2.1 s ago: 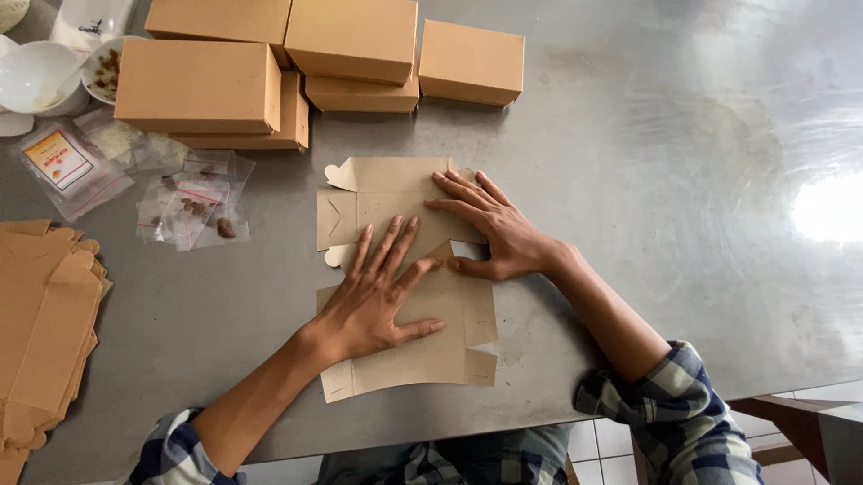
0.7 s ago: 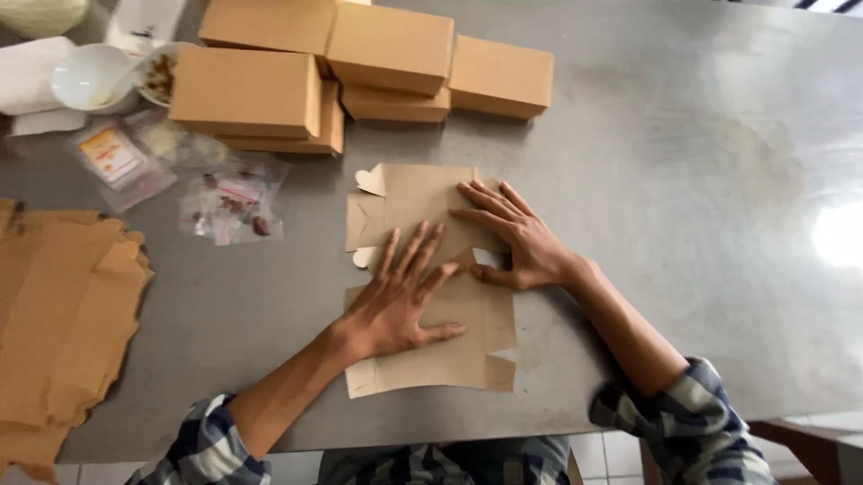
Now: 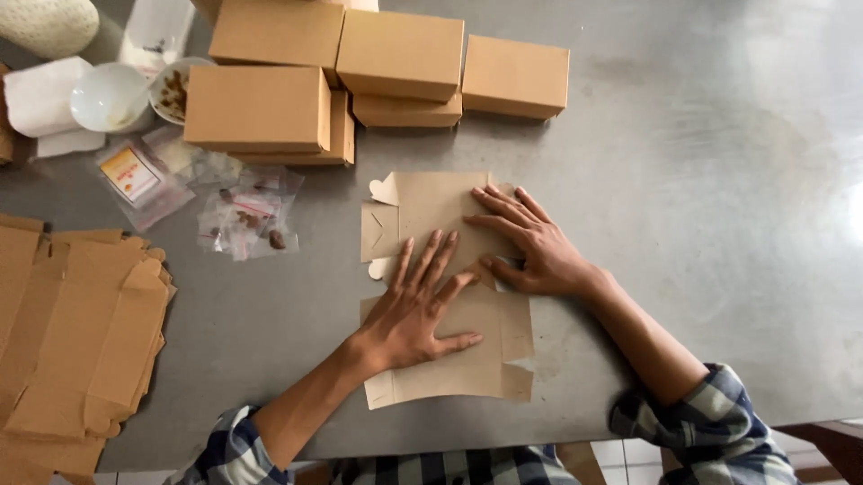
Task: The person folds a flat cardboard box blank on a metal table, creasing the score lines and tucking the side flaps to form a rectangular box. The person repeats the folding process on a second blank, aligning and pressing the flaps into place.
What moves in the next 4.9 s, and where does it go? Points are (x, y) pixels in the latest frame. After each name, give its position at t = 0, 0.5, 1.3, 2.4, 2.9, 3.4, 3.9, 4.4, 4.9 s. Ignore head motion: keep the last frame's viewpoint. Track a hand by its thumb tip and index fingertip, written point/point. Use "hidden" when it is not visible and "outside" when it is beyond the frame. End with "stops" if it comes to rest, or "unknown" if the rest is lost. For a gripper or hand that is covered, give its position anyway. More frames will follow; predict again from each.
right hand: (485, 263)/(468, 221) (482, 257)/(468, 220) (483, 276)/(468, 223) (486, 259)/(469, 224) (486, 268)/(469, 226) (488, 286)/(468, 224) (484, 273)/(468, 224) (484, 261)/(469, 225) (486, 280)/(468, 224)

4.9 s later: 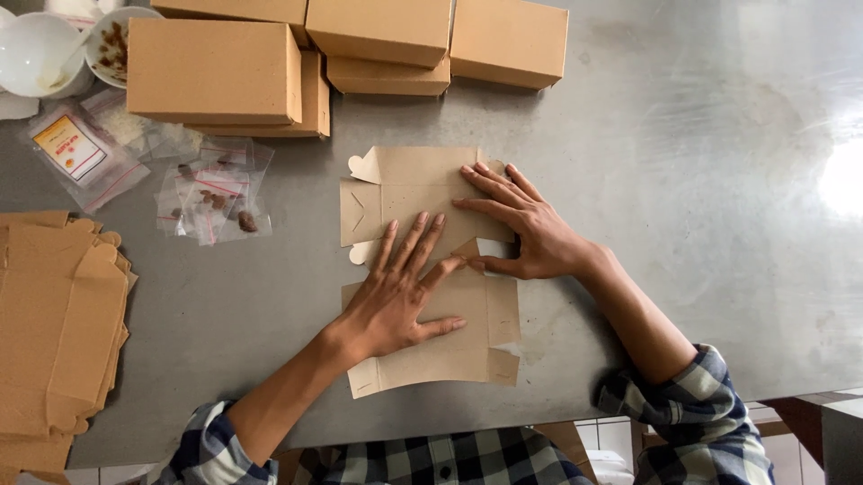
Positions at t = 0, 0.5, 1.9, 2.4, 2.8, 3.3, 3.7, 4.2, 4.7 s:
left hand: (464, 323)/(463, 259) (372, 226)/(389, 209) (393, 239)/(385, 197) (389, 253)/(354, 155) (388, 271)/(349, 157) (390, 250)/(342, 152) (386, 250)/(345, 155) (384, 272)/(353, 163) (385, 241)/(347, 157)
right hand: (473, 264)/(455, 204) (474, 263)/(456, 205) (398, 277)/(396, 270) (401, 270)/(397, 267) (403, 262)/(397, 262) stops

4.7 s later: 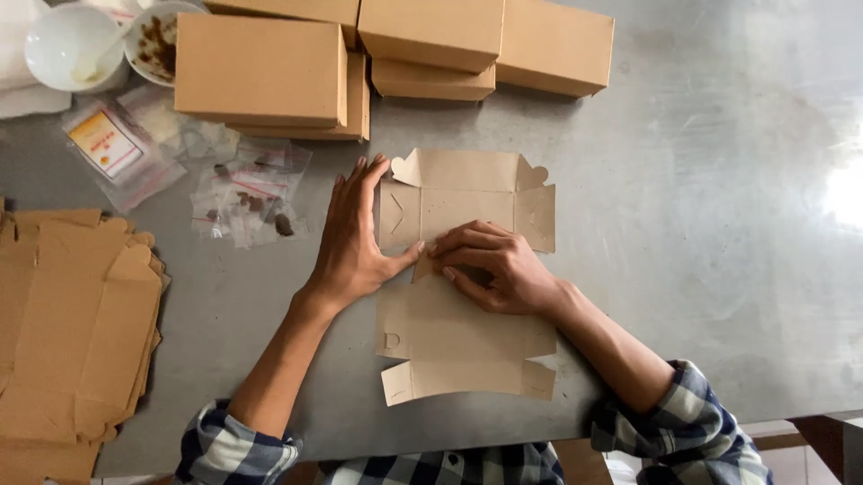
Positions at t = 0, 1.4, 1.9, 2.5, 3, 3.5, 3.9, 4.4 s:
left hand: (421, 249)/(387, 163) (421, 273)/(389, 166) (421, 249)/(387, 164) (422, 276)/(390, 167) (419, 282)/(392, 168) (420, 253)/(386, 164) (420, 253)/(386, 165) (424, 280)/(389, 168)

